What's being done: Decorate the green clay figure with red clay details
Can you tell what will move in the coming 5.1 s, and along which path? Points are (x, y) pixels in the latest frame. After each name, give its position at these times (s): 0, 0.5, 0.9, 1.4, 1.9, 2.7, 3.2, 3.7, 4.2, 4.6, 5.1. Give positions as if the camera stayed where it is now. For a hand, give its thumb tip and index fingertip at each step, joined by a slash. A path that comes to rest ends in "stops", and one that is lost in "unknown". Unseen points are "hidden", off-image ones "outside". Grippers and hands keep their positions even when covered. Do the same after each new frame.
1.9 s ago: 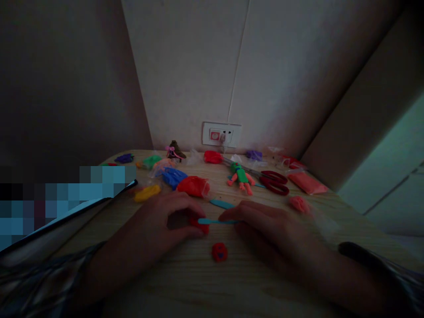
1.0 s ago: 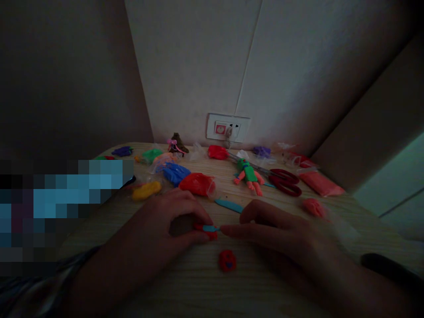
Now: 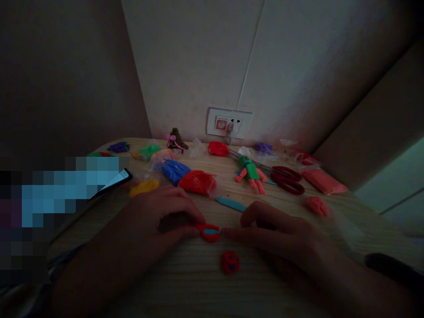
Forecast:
thin blue sculpting spatula: (217, 232) (217, 233) (217, 233) (218, 232) (222, 226) (226, 219) (224, 221) (223, 222) (225, 220) stops
left hand: (200, 222)/(203, 232) (198, 222)/(201, 232) (197, 222)/(201, 231) (198, 223)/(202, 233) (194, 220)/(202, 229) (191, 218)/(202, 229) (192, 213)/(202, 226) (190, 214)/(203, 227) (198, 219)/(200, 227) (196, 220)/(206, 233) (196, 228)/(206, 228)
right hand: (259, 240)/(222, 246) (258, 243)/(218, 241) (252, 235)/(221, 241) (248, 235)/(224, 242) (263, 234)/(225, 232) (271, 232)/(230, 223) (267, 235)/(229, 230) (266, 236)/(228, 230) (266, 232)/(229, 226) stops

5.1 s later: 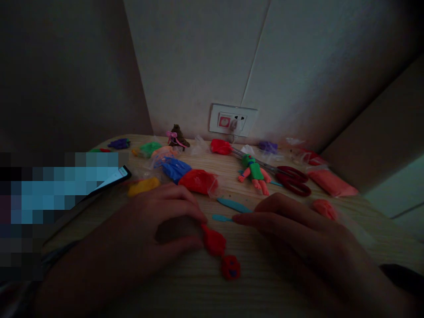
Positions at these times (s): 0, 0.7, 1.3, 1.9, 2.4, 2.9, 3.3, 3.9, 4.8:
thin blue sculpting spatula: (227, 219) (227, 220) (223, 231) stops
blue plastic clay knife: (236, 206) (236, 206) (236, 206) (236, 206) (236, 214) stops
plain red clay lump: (214, 241) (211, 230) (211, 233) (211, 233) (211, 233) (210, 232) (211, 232) (203, 214) (195, 214)
left hand: (196, 229)/(207, 229) (198, 220)/(200, 230) (195, 218)/(202, 231) (195, 223)/(205, 233) (209, 240)/(218, 227) (215, 230)/(220, 233) (215, 235)/(222, 236) (202, 212)/(210, 215) (199, 226)/(216, 230)
right hand: (270, 236)/(232, 226) (270, 233)/(231, 226) (261, 227)/(230, 240) (260, 233)/(229, 243) (256, 233)/(227, 244) (262, 237)/(226, 243) (259, 236)/(225, 239) (259, 236)/(229, 242) (257, 239)/(229, 244)

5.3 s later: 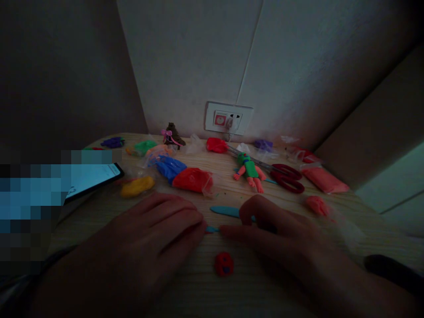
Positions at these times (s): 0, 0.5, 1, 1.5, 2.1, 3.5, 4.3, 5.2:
thin blue sculpting spatula: (215, 230) (215, 230) (214, 230) (213, 230) (212, 229) (217, 224) (237, 228) (237, 228)
left hand: (179, 242)/(203, 234) (179, 259)/(209, 239) (165, 250)/(204, 228) (177, 242)/(203, 225) (174, 244)/(200, 229) (170, 241)/(195, 231) (179, 239)/(199, 230) (180, 235)/(201, 230)
right hand: (252, 233)/(227, 242) (252, 238)/(225, 244) (251, 238)/(224, 243) (243, 233)/(227, 246) (246, 234)/(229, 248) (251, 235)/(224, 237) (236, 262)/(206, 245) (232, 270)/(199, 245)

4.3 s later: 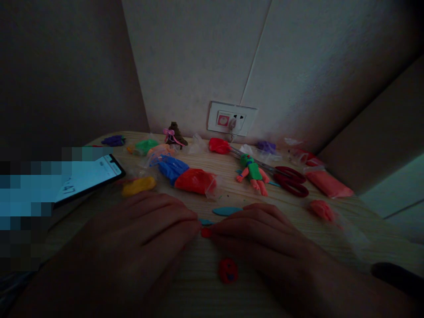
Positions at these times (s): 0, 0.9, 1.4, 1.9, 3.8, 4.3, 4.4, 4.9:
red clay ball with blue details: (228, 270) (228, 270) (228, 270) (228, 270) (228, 270) (228, 270) (228, 270) (250, 203)
green clay figure with pink limbs: (254, 172) (254, 172) (254, 172) (254, 172) (220, 205) (193, 202) (186, 195) (204, 227)
left hand: (182, 243)/(202, 233) (183, 239)/(204, 234) (190, 241)/(206, 237) (184, 238)/(206, 236) unknown
right hand: (240, 268)/(209, 249) (236, 277)/(202, 249) (239, 274)/(202, 248) (246, 270)/(222, 269) unknown

